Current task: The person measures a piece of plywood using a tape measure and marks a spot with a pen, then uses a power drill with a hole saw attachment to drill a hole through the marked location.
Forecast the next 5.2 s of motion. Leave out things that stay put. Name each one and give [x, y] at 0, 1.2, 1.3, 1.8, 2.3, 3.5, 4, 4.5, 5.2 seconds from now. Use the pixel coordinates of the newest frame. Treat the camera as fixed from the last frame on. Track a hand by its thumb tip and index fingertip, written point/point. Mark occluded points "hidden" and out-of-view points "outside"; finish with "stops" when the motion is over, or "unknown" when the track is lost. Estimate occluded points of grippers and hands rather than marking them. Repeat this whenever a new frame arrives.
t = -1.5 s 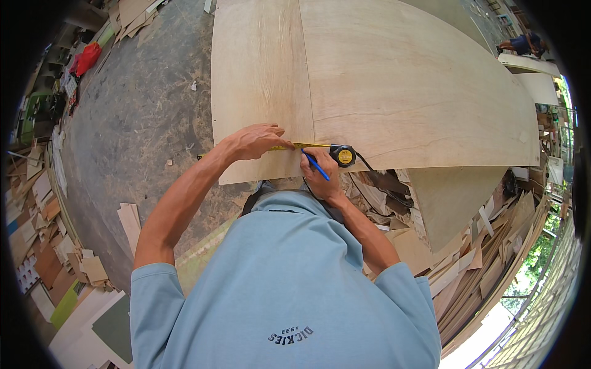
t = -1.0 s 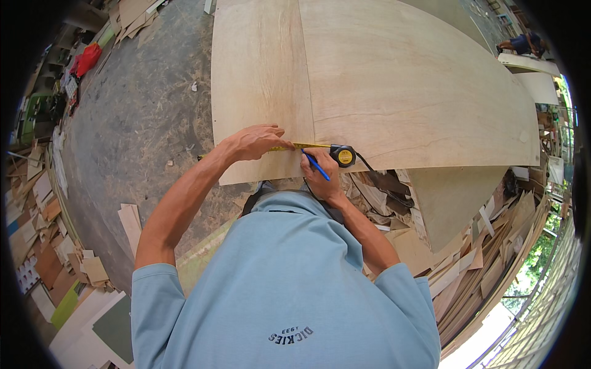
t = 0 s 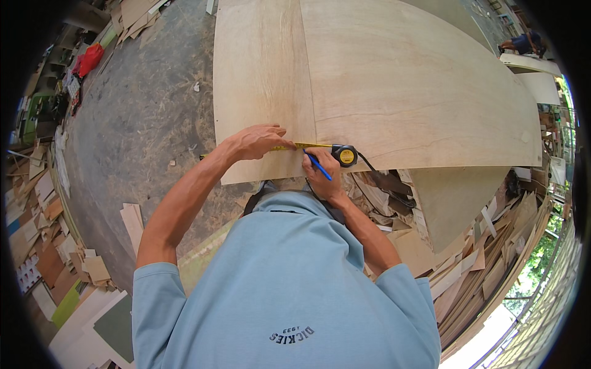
yellow and black tape measure: [344, 155] [346, 152] [349, 151] [397, 154] [398, 153] [395, 153] [398, 150] [411, 153] [411, 153]
blue pen: [319, 166] [336, 163] [338, 163] [390, 163] [393, 158] [391, 160] [399, 157] [414, 157] [412, 157]
left hand: [264, 149]/[294, 147] [259, 150]/[290, 148] [257, 149]/[288, 148] [261, 150]/[290, 149] [247, 150]/[249, 134] [215, 153]/[198, 150] [223, 152]/[204, 148] [229, 152]/[219, 148] [230, 151]/[218, 146]
right hand: [306, 157]/[308, 151] [327, 158]/[326, 144] [330, 157]/[328, 144] [384, 155]/[382, 145] [387, 148]/[386, 142] [384, 149]/[384, 144] [389, 146]/[389, 142] [404, 148]/[405, 143] [404, 147]/[404, 143]

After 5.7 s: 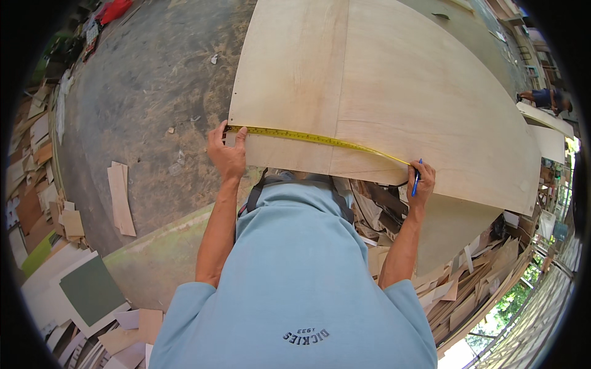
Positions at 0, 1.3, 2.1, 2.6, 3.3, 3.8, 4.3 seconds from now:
yellow and black tape measure: [421, 173] [393, 166] [388, 162] [389, 158] [388, 164] [390, 163] [383, 162]
blue pen: [417, 178] [377, 171] [376, 166] [381, 165] [378, 169] [380, 170] [373, 166]
left hand: [245, 128]/[228, 122] [244, 127]/[227, 121] [194, 141]/[207, 134] [319, 160]/[317, 146] [317, 158]/[313, 144] [319, 161]/[316, 147] [215, 158]/[219, 153]
right hand: [411, 167]/[412, 164] [377, 161]/[378, 150] [377, 157]/[376, 149] [374, 152]/[373, 148] [376, 162]/[373, 157] [378, 163]/[373, 156] [372, 161]/[367, 153]

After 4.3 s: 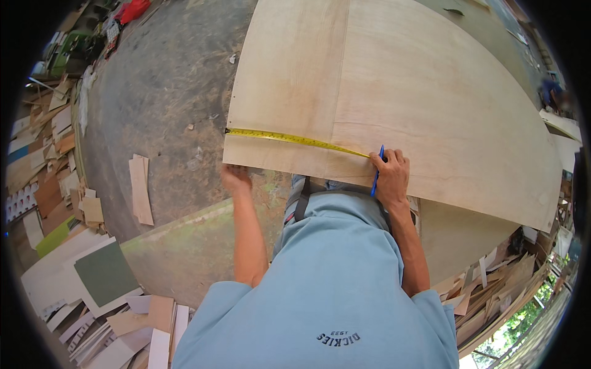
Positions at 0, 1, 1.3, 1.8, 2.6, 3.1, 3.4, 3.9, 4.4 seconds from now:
yellow and black tape measure: [389, 166] [392, 171] [385, 173] [359, 165] [348, 162] [348, 161] [348, 161] [345, 161] [333, 159]
blue pen: [378, 171] [382, 175] [365, 171] [327, 161] [320, 177] [318, 176] [317, 176] [300, 173] [297, 170]
left hand: [225, 157]/[230, 152] [235, 135]/[231, 132] [241, 135]/[237, 131] [242, 134]/[242, 130] [241, 128]/[242, 125] stops
right hand: [377, 165]/[372, 156] [379, 166]/[381, 154] [366, 166]/[369, 147] [327, 154]/[328, 132] [318, 159]/[322, 158] [316, 160]/[319, 157] [316, 160]/[318, 158] [293, 159]/[296, 153] [287, 156]/[291, 151]

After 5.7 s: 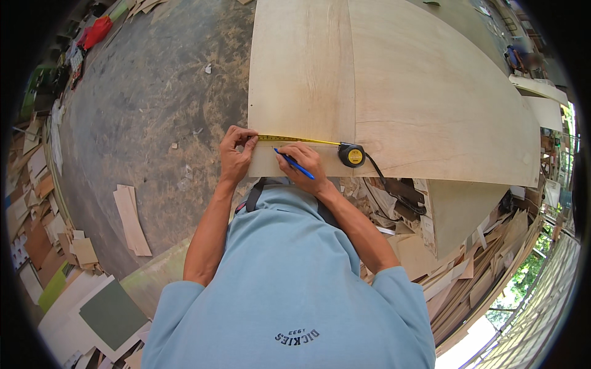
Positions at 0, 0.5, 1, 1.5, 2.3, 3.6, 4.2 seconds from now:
right hand: [279, 159]/[281, 152] [278, 159]/[281, 152] [291, 151]/[285, 138] [292, 153]/[286, 140] [294, 150]/[289, 139] [275, 153]/[276, 147] [275, 152]/[275, 147]

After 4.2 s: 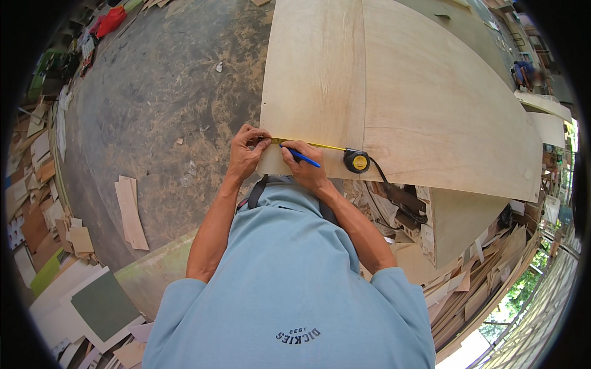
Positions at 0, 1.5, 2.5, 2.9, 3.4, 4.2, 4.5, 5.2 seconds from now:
yellow and black tape measure: [356, 161] [356, 160] [362, 161] [374, 163] [377, 164] [354, 162] stops
blue pen: [301, 157] [301, 155] [349, 170] [361, 172] [356, 171] [322, 179] [332, 165] [333, 165]
left hand: [268, 142]/[269, 137] [267, 141]/[269, 137] [252, 139]/[252, 137] [250, 136]/[251, 130] [273, 141]/[282, 136] [270, 142]/[280, 137] stops
right hand: [283, 151]/[284, 146] [284, 149]/[284, 145] [349, 162]/[346, 147] [361, 163]/[359, 150] [358, 165]/[356, 149] [308, 161]/[309, 148] [317, 155]/[314, 148] [319, 155]/[318, 150]

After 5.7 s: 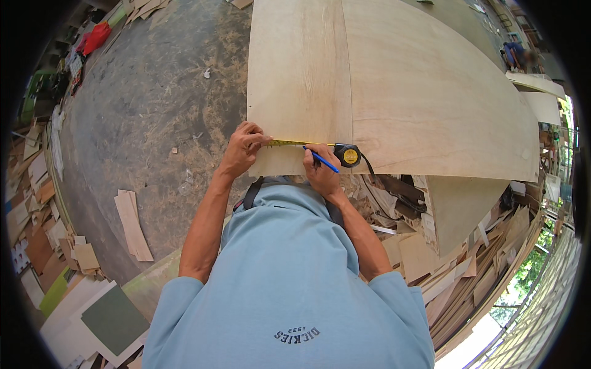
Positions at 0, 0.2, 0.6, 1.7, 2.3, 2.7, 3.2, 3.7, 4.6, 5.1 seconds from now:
yellow and black tape measure: [347, 155] [347, 155] [347, 154] [348, 155] [347, 155] [347, 155] [347, 155] [347, 155] [394, 161] [400, 159]
blue pen: [322, 161] [322, 160] [321, 160] [321, 159] [320, 160] [320, 160] [320, 159] [319, 160] [382, 166] [386, 165]
right hand: [308, 152]/[308, 147] [307, 152]/[308, 146] [307, 152]/[309, 147] [307, 152]/[308, 146] [307, 152]/[308, 146] [306, 154]/[307, 148] [307, 151]/[308, 147] [306, 151]/[306, 147] [380, 158]/[381, 147] [387, 158]/[387, 147]

